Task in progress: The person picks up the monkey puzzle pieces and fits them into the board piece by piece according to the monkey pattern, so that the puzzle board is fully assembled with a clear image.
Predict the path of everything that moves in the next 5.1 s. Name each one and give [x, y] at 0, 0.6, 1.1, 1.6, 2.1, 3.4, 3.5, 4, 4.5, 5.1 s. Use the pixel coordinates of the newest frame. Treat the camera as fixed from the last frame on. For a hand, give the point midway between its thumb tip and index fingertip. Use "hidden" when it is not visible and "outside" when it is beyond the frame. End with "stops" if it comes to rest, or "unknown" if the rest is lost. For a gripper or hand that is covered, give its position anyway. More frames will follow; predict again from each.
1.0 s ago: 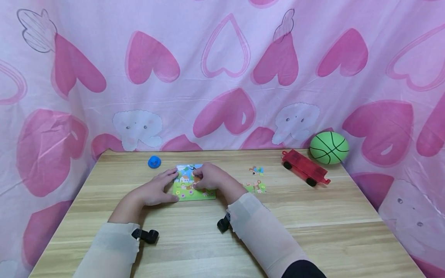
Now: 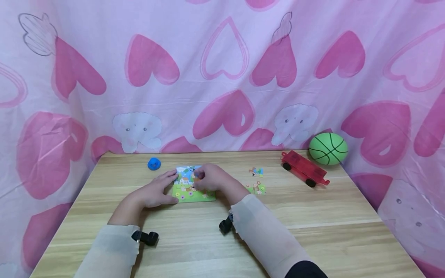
blue and orange puzzle piece: [257, 171] [257, 171] [257, 171] [257, 171] [255, 170] [221, 174] [215, 176] [205, 177] [207, 179] [208, 181]
right hand: [193, 180] [228, 163] [246, 162] [251, 163] [254, 169] [222, 172] [216, 174] [203, 176] [203, 182] [203, 183]

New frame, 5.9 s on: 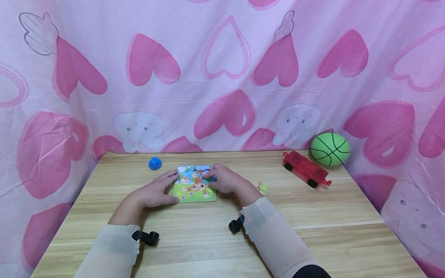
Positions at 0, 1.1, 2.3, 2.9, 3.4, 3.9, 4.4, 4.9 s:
green corner puzzle piece with yellow flower: [231, 191] [231, 191] [231, 189] [230, 184] [202, 186] [182, 190] stops
right hand: [204, 183] [232, 174] [233, 189] [229, 181] [202, 183] [184, 185] [183, 192] [184, 192]

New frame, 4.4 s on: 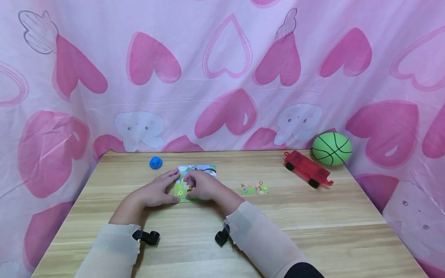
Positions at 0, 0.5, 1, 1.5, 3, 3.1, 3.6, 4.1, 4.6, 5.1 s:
right hand: [184, 191] [184, 192] [184, 192] [184, 192] [183, 192] [182, 192] [181, 194] [182, 193] [182, 191] [206, 177]

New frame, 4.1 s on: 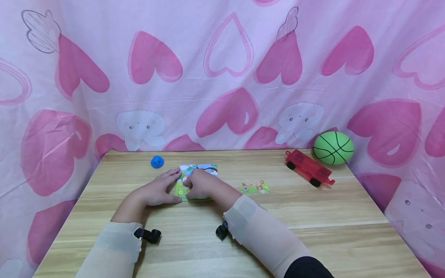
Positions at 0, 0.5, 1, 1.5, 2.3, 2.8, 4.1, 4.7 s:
green edge puzzle piece with pink flower: [249, 189] [249, 189] [249, 189] [249, 189] [249, 188] [246, 186] [197, 187] [196, 190]
right hand: [183, 192] [184, 190] [208, 176] [250, 178] [251, 189] [248, 186] [195, 186] [195, 191]

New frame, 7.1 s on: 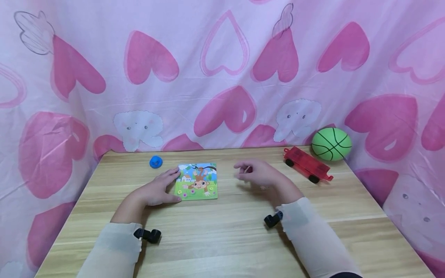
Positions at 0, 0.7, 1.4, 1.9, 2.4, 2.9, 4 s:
green corner puzzle piece with white flower: [263, 183] [263, 183] [265, 183] [258, 182] [229, 179] [210, 181] hidden
right hand: [236, 173] [269, 179] [265, 184] [258, 181] [228, 176] [206, 178] unknown

